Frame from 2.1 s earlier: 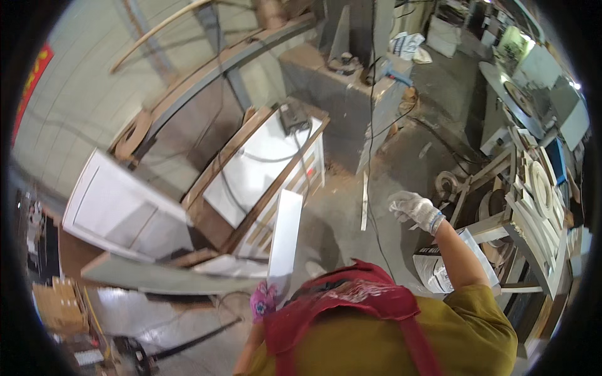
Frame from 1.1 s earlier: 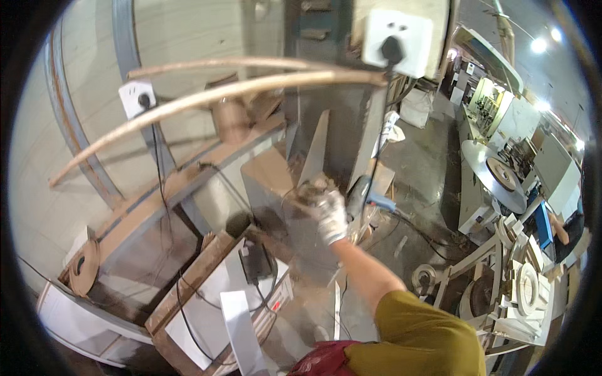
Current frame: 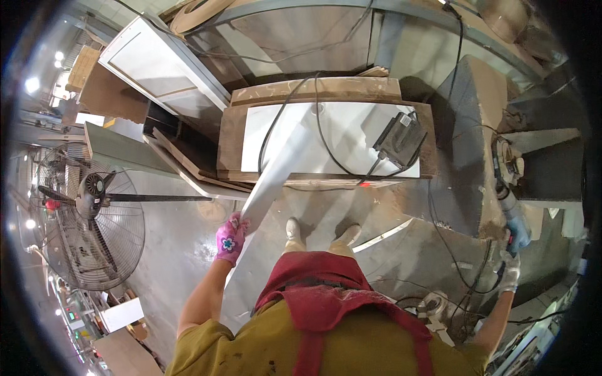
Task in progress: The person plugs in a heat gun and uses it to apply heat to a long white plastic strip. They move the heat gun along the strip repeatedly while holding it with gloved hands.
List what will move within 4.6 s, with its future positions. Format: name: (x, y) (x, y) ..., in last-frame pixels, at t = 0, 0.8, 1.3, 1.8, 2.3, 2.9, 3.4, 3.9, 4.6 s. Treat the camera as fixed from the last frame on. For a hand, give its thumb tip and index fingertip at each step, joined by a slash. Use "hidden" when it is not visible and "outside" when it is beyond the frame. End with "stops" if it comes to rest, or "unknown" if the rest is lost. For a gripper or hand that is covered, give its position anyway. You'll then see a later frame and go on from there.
long white strip: (267, 186) (273, 180) (263, 189) (248, 184) (257, 155) (261, 116) (258, 139) stops
blue-grey heat gun: (510, 209) (343, 160) (290, 171) (298, 220) (394, 238) (442, 290) hidden outside outside
left hand: (242, 224)/(240, 215) (239, 216)/(235, 211) (236, 211)/(233, 213) (221, 209)/(221, 205) (250, 147)/(251, 148) (321, 120)/(323, 121) (422, 259)/(423, 273) (368, 195)/(367, 204) (347, 356)/(353, 352)
right hand: (506, 252)/(508, 246) (327, 198)/(328, 179) (277, 217)/(290, 187) (321, 242)/(306, 224) (370, 269)/(373, 253) (387, 318)/(415, 285) unknown

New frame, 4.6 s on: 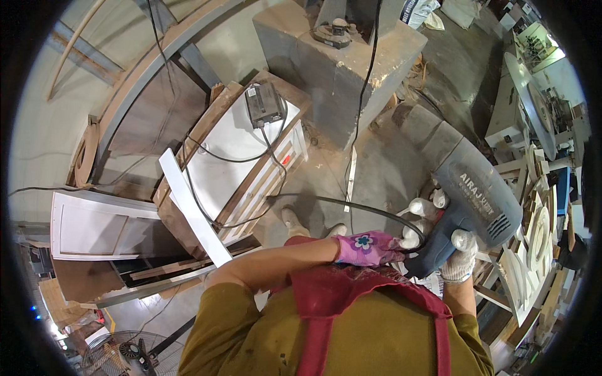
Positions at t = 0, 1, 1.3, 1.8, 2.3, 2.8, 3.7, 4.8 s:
blue-grey heat gun: (466, 183) (454, 215) (452, 204) (452, 181) (453, 186) (439, 159) (426, 142) (335, 127)
black power plug with cord: hidden (246, 68) (213, 41) hidden hidden hidden hidden outside
left hand: (397, 262)/(401, 256) (242, 87)/(267, 98) (228, 49)/(260, 37) unknown
right hand: (457, 234)/(439, 195) (442, 255)/(434, 230) (437, 233)/(426, 220) (423, 209)/(424, 191) (424, 213)/(427, 199) (418, 191)/(415, 182) (407, 185)/(405, 176) (316, 139)/(314, 129)

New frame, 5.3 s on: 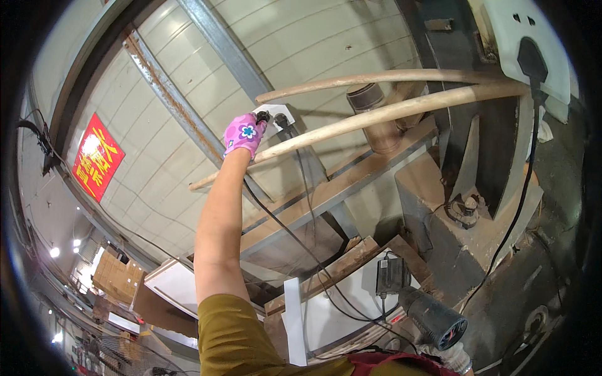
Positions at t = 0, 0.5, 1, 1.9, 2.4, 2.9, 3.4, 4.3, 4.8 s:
blue-grey heat gun: (435, 318) (426, 314) (425, 310) (414, 310) (414, 308) (409, 310) (406, 306) (424, 308) (437, 303)
black power plug with cord: (262, 118) (266, 116) (262, 115) (267, 115) hidden hidden hidden (277, 120) (252, 181)
left hand: (265, 124)/(256, 125) (266, 120)/(260, 121) (261, 118)/(253, 120) (260, 120)/(255, 123) (264, 116)/(258, 121) (264, 119)/(261, 119) (258, 116)/(255, 118) (276, 122)/(282, 122) (252, 188)/(260, 181)
right hand: (417, 326)/(418, 316) (422, 327)/(422, 316) (416, 319)/(415, 308) (408, 316)/(407, 305) (408, 318)/(407, 306) (405, 321)/(404, 308) (397, 316)/(396, 302) (396, 313)/(396, 297) (426, 324)/(422, 308)

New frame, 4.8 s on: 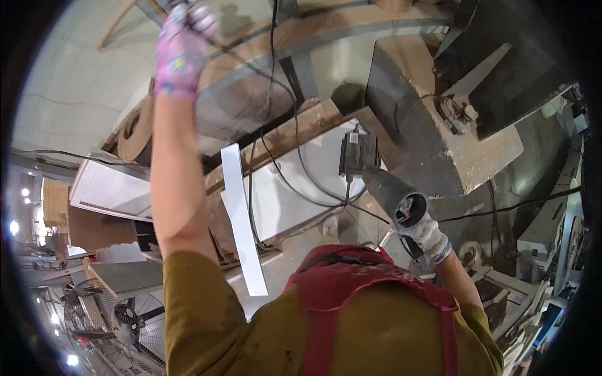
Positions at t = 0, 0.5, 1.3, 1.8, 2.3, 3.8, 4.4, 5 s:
blue-grey heat gun: (397, 197) (333, 175) (328, 185) (328, 185) (328, 185) (328, 185) (328, 185) (325, 169)
black power plug with cord: (183, 5) (35, 242) (281, 100) outside hidden hidden hidden hidden
left hand: (183, 14)/(197, 4) (46, 263)/(43, 233) (296, 133)/(303, 122) (329, 121)/(351, 123) (311, 78)/(312, 77) outside (206, 22)/(194, 9) (231, 265)/(224, 258)
right hand: (396, 226)/(394, 206) (327, 196)/(329, 177) (308, 129)/(305, 115) outside outside outside outside (309, 196)/(315, 169)

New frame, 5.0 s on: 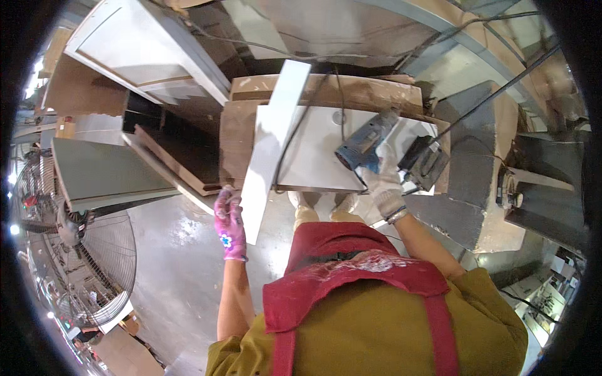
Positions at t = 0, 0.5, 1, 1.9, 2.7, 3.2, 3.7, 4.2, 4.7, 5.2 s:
long white strip: (269, 149) (269, 149) (274, 153) (186, 185) (189, 209) (153, 193) (154, 114) (203, 185) (224, 179) (230, 175)
blue-grey heat gun: (365, 143) (387, 140) (413, 149) (373, 114) (397, 57) (382, 67) (362, 65) (342, 49) (364, 66) (436, 51)
left hand: (234, 199)/(228, 187) (251, 180)/(232, 165) (260, 180)/(242, 175) (224, 250)/(227, 250) (191, 220)/(219, 217) (209, 254)/(206, 228) (202, 256)/(200, 254) (203, 283)/(190, 289) (205, 278)/(191, 288) (199, 283)/(191, 295)
right hand: (363, 170)/(383, 148) (369, 160)/(379, 144) (392, 179)/(387, 166) (357, 186)/(343, 156) (358, 188)/(335, 133) (359, 191)/(336, 138) (344, 205)/(318, 151) (334, 191)/(274, 136) (374, 200)/(331, 141) (462, 161)/(422, 88)

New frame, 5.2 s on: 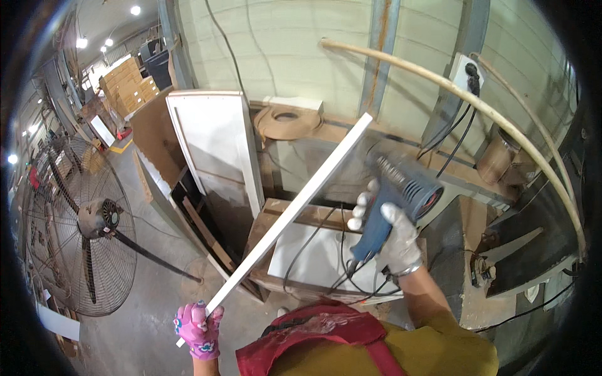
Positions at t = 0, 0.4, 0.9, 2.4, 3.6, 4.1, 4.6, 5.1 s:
long white strip: (282, 224) (265, 282) (277, 295) (277, 293) (276, 294) (275, 295) (273, 297) (279, 294)
blue-grey heat gun: (404, 181) (386, 206) (380, 233) (344, 216) (340, 217) (341, 220) (355, 221) (341, 216)
left hand: (213, 307)/(204, 312) (233, 321)/(225, 324) (251, 321)/(244, 322) (248, 318)/(246, 314) (249, 318)/(247, 313) (249, 317)/(247, 314) (258, 310)/(256, 312) (252, 318)/(251, 311)
right hand: (387, 208)/(373, 189) (383, 234)/(376, 223) (372, 262)/(373, 251) (349, 226)/(353, 232) (347, 227)/(351, 231) (355, 232)/(357, 236) (364, 227)/(367, 234) (351, 225)/(352, 231)

